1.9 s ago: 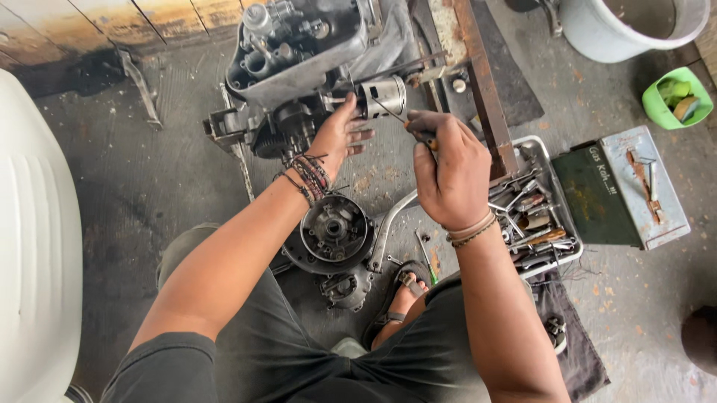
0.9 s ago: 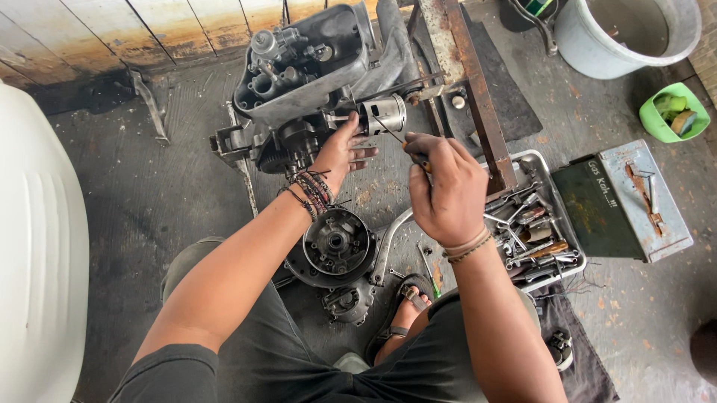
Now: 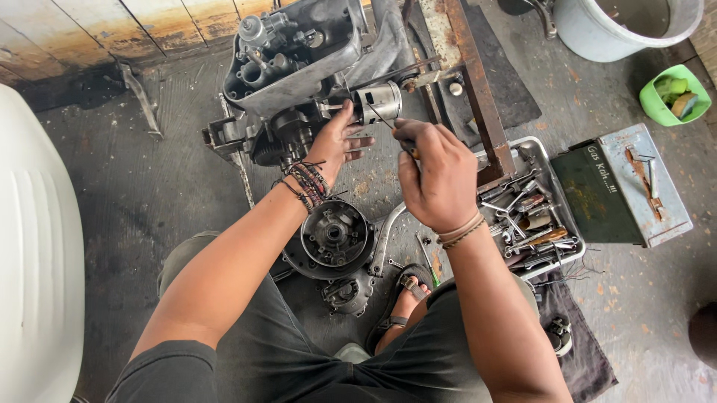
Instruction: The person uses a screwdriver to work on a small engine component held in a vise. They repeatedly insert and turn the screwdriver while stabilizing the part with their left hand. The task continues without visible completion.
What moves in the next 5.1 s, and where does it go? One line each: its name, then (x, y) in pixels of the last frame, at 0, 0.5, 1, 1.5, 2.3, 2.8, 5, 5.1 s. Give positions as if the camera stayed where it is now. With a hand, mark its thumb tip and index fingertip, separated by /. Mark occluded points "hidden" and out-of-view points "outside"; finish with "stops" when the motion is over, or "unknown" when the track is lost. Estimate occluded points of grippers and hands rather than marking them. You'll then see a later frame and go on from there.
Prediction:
long screwdriver with black and orange handle: (397, 132) (395, 132) (414, 126) (407, 127) (407, 122) (403, 123) hidden hidden
left hand: (350, 100)/(358, 116) (350, 102)/(357, 117) (349, 100)/(359, 117) (350, 101)/(359, 116) (352, 103)/(358, 117) (351, 103)/(358, 117) (345, 101)/(357, 102) (343, 101)/(356, 101)
right hand: (405, 150)/(398, 140) (401, 148)/(400, 134) (430, 140)/(426, 133) (420, 143)/(413, 136) (423, 130)/(418, 122) (418, 131)/(412, 122) unknown

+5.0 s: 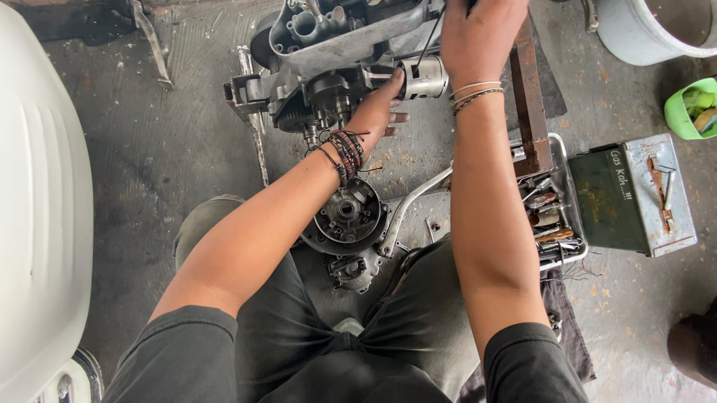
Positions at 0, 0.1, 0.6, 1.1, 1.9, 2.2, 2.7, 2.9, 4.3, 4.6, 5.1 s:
long screwdriver with black and orange handle: hidden hidden hidden (458, 16) (469, 20) (471, 22) (477, 11) (473, 13) (459, 7) (458, 10) (466, 11)
left hand: (397, 70)/(401, 73) (396, 69)/(400, 72) (396, 71)/(398, 73) (395, 67)/(400, 80) (394, 65)/(402, 88) (396, 66)/(402, 83) (396, 66)/(399, 76) stops

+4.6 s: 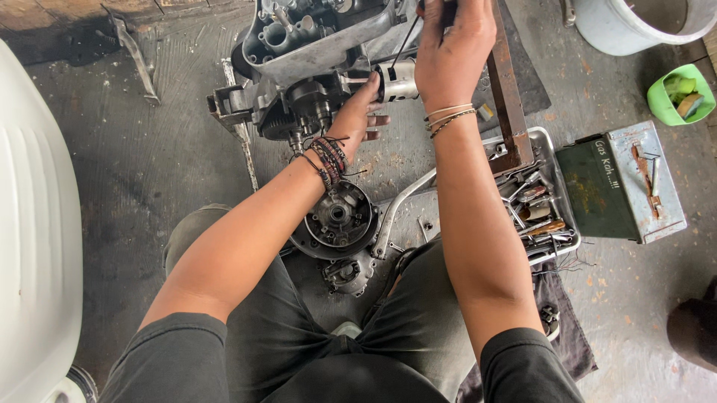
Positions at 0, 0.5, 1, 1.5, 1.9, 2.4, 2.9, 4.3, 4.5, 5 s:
long screwdriver with black and orange handle: (420, 13) (428, 14) (428, 15) (510, 6) (488, 8) (462, 11) outside outside outside outside
left hand: (373, 75)/(378, 85) (373, 74)/(376, 82) (374, 76)/(377, 84) (382, 82)/(383, 87) (380, 84)/(384, 85) (379, 83)/(387, 82) (379, 56)/(388, 35) stops

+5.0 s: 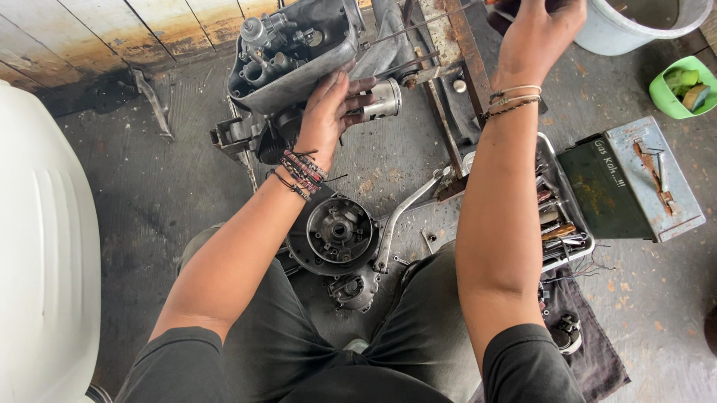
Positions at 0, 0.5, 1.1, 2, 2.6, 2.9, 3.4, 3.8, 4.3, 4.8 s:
long screwdriver with black and orange handle: (479, 3) (477, 6) (478, 1) (481, 5) (483, 11) (477, 5) (477, 11) (477, 6) (476, 20) (469, 31)
right hand: outside outside outside outside outside outside outside outside outside/(532, 9) (515, 8)/(511, 8)

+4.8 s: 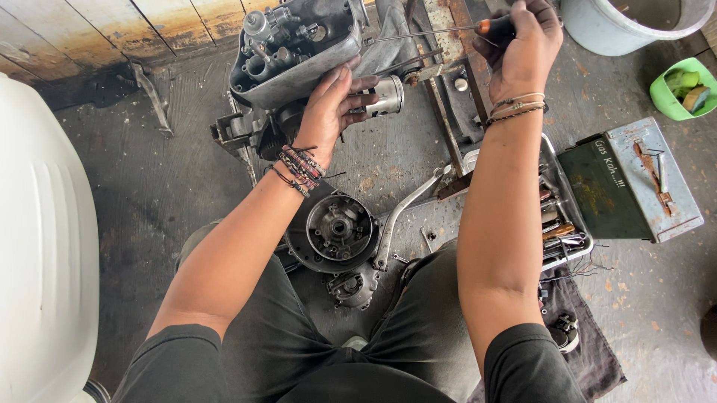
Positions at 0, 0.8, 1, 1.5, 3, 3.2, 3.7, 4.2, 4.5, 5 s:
long screwdriver with black and orange handle: (474, 27) (490, 15) (490, 14) (492, 23) (488, 35) (487, 37) (486, 31) (481, 18) stops
left hand: (347, 72)/(361, 57) (347, 73)/(360, 56) (347, 73)/(362, 55) (362, 86)/(364, 59) (364, 92)/(340, 37) (364, 94)/(341, 36) (366, 94)/(339, 33) (361, 91)/(338, 30) stops
right hand: (521, 4)/(517, 5) (528, 3)/(533, 1) outside outside (542, 25)/(540, 24) (541, 23)/(540, 23) (540, 11)/(538, 7) outside outside (529, 0)/outside

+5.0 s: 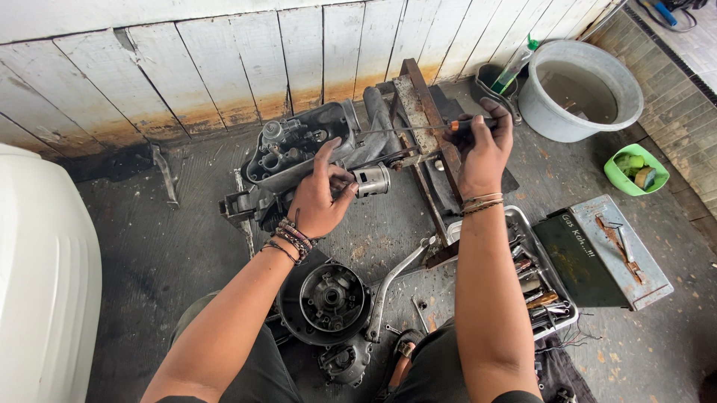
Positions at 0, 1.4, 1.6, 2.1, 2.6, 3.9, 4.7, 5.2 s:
right hand: (481, 118)/(486, 107) (470, 110)/(475, 107) (480, 105)/(476, 110) (476, 95)/(476, 105) (476, 96)/(479, 126) (467, 115)/(467, 114) (471, 96)/(470, 105) (473, 114)/(477, 100)

